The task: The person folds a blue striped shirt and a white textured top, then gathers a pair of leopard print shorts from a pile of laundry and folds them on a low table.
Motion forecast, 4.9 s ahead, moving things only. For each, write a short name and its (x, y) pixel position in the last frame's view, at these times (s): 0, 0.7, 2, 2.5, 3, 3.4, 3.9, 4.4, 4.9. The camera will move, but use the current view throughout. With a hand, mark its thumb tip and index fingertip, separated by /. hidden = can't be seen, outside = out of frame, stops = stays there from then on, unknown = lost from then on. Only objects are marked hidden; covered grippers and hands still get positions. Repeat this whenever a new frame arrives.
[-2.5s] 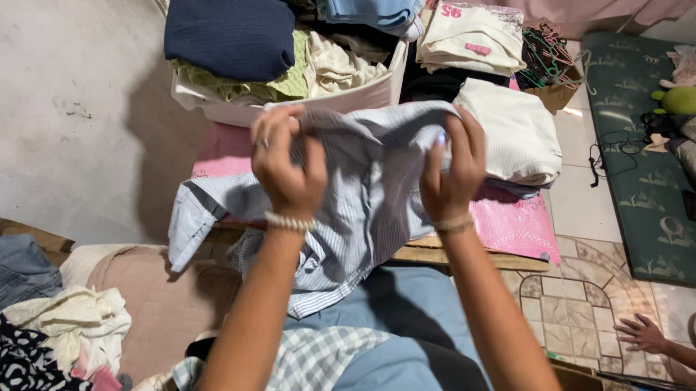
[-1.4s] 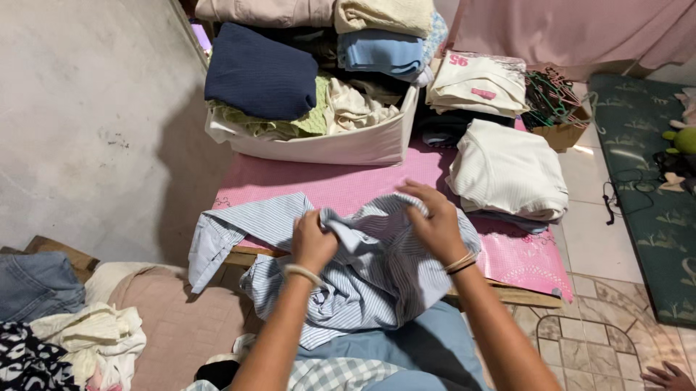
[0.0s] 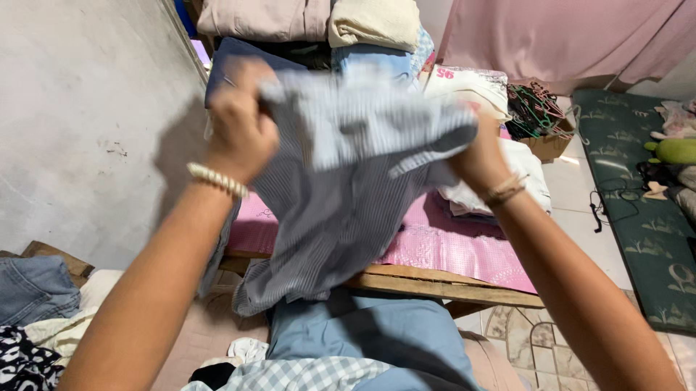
blue striped shirt: (343, 179) (357, 240) (314, 222) (326, 242) (353, 230) (348, 187) (370, 186) (391, 214) (381, 204)
left hand: (258, 104)/(272, 94) (298, 162)/(294, 192) (341, 101)/(338, 79) (348, 169)/(353, 167) (361, 210)/(329, 212) (298, 191)/(290, 188) (263, 201)/(262, 197) (338, 272)/(324, 261) (233, 248)/(229, 241)
right hand: (436, 129)/(432, 109) (438, 162)/(433, 170) (362, 127)/(335, 51) (363, 158)/(341, 125) (372, 119)/(359, 109) (463, 59)/(455, 53) (512, 34)/(497, 30) (524, 68)/(510, 68) (574, 61)/(557, 70)

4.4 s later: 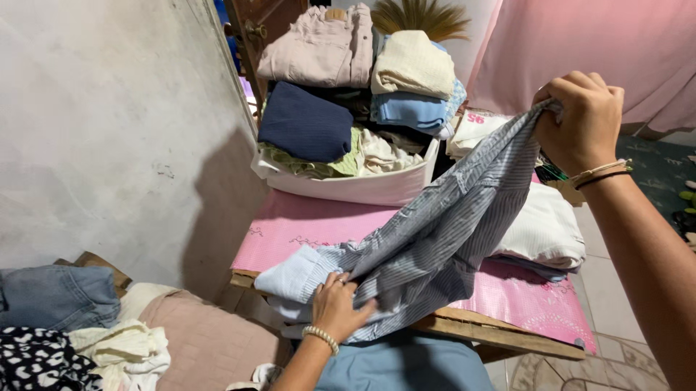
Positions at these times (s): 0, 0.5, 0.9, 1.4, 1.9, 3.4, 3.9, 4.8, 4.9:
blue striped shirt: (424, 244) (415, 234) (402, 219) (401, 254) (408, 246) (441, 247) (456, 226) (48, 204) (56, 202)
left hand: (368, 298)/(355, 285) (271, 266)/(267, 259) (224, 219)/(216, 217) (262, 296)/(255, 295) (314, 254)/(316, 238) (333, 223)/(331, 222) (262, 218)/(265, 222) outside outside
right hand: (558, 115)/(544, 115) (607, 111)/(589, 118) (600, 136)/(584, 126) (557, 194)/(550, 189) (580, 179)/(568, 176) (636, 189)/(626, 186) (689, 128)/(681, 120) (168, 22)/(155, 22) outside

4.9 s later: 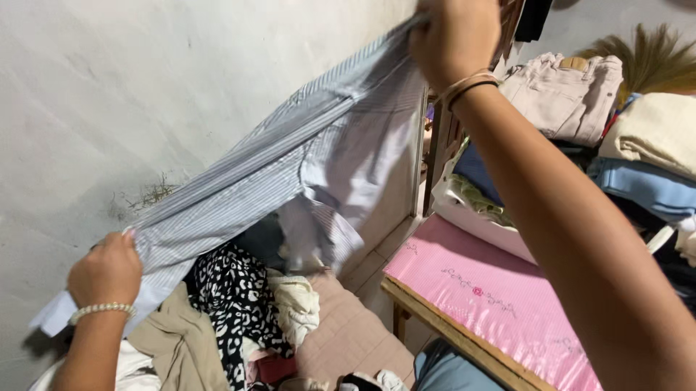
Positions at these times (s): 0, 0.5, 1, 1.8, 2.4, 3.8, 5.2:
blue striped shirt: (299, 168) (313, 190) (415, 252) (542, 350) (536, 346) (530, 348) (474, 300)
left hand: (131, 238)/(123, 256) (126, 245)/(122, 258) (187, 301)/(175, 313) (463, 253)/(453, 241) (414, 291)/(408, 298) (396, 260)/(376, 241) (512, 337)/(523, 337)
right hand: (433, 23)/(430, 21) (408, 51)/(399, 39) (639, 236)/(634, 212) outside outside outside (544, 358)/(549, 330)

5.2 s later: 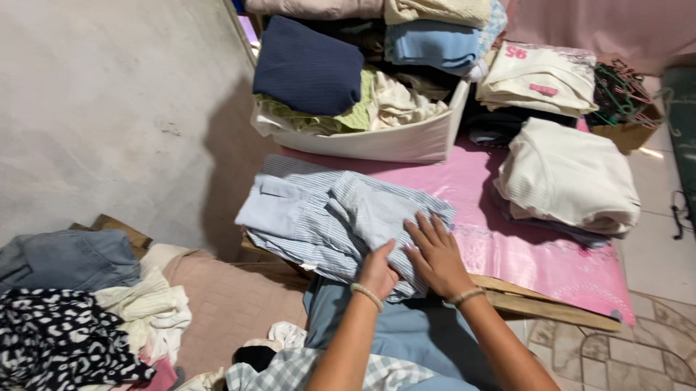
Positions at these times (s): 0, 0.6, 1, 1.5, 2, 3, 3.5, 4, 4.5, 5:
blue striped shirt: (348, 223) (344, 231) (342, 224) (376, 237) (361, 218) (360, 212) (378, 253) (391, 243) (552, 180) (566, 186)
left hand: (391, 239)/(401, 234) (438, 277)/(407, 240) (416, 258)/(410, 251) (346, 215)/(358, 203) (317, 198)/(319, 192) (351, 209)/(311, 196) (360, 236)/(326, 214) (346, 243)/(356, 236) (503, 147)/(506, 151) (530, 159)/(529, 164)
right hand: (411, 247)/(409, 222) (456, 248)/(448, 236) (444, 221)/(444, 205) (431, 201)/(420, 231) (405, 198)/(407, 215) (360, 200)/(399, 176) (383, 238)/(387, 236) (400, 210)/(394, 215) (591, 164)/(592, 180) (603, 176)/(609, 200)

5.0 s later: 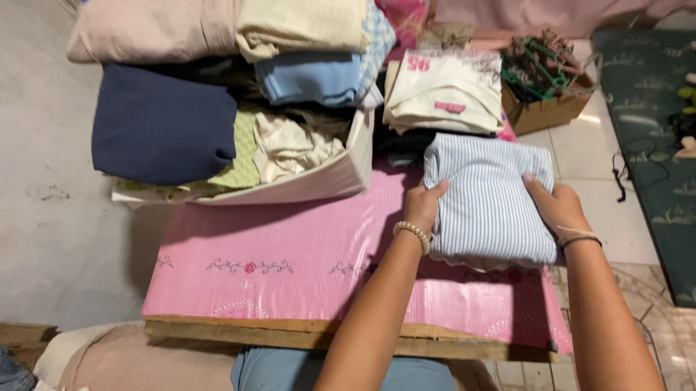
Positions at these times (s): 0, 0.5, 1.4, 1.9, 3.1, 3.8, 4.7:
blue denim shorts: (11, 375) (11, 375) (11, 375) (11, 375) (11, 375) (11, 375) outside
left hand: (445, 182)/(448, 183) (422, 228)/(401, 223) outside outside outside outside outside
right hand: (525, 184)/(536, 204) (474, 204)/(477, 175) (184, 342)/(180, 335) outside outside outside/(3, 342) outside

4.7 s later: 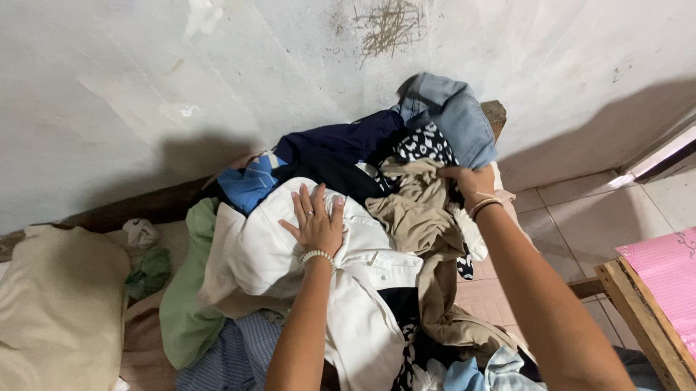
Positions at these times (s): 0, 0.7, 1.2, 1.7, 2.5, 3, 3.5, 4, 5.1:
leopard print shorts: (424, 150) (311, 240) (435, 219) (438, 221) (421, 219) (400, 269) (407, 306) (393, 314) (393, 314)
blue denim shorts: (451, 117) (337, 153) (483, 177) stops
cream-white textured top: (470, 230) (470, 230) (470, 230) (470, 230) (470, 230) (470, 230) (470, 230) (369, 207) (315, 202)
beige garment: (419, 217) (361, 248) (475, 271) (497, 290) (468, 287) (522, 327) (479, 329) stops
navy garment: (339, 141) (339, 141) (339, 141) (352, 171) (135, 269) (236, 279) (272, 234) (282, 255) (248, 293)
black garment: (332, 174) (343, 184) (351, 191) (368, 218) (292, 292) (309, 325) stops
left hand: (338, 201)/(321, 186) (357, 226)/(340, 201) (319, 157)/(304, 147) (348, 189)/(335, 175) (207, 286)/(202, 277) (261, 284)/(232, 275) (278, 275)/(260, 234) (277, 275)/(271, 255) (266, 119)/(293, 128)
right hand: (442, 170)/(451, 163) (341, 239)/(338, 218) (479, 246)/(479, 245) (515, 207)/(523, 197) (448, 240)/(457, 233) (410, 314)/(405, 310) (401, 326)/(385, 322) (385, 213)/(382, 202) (347, 214)/(348, 190)

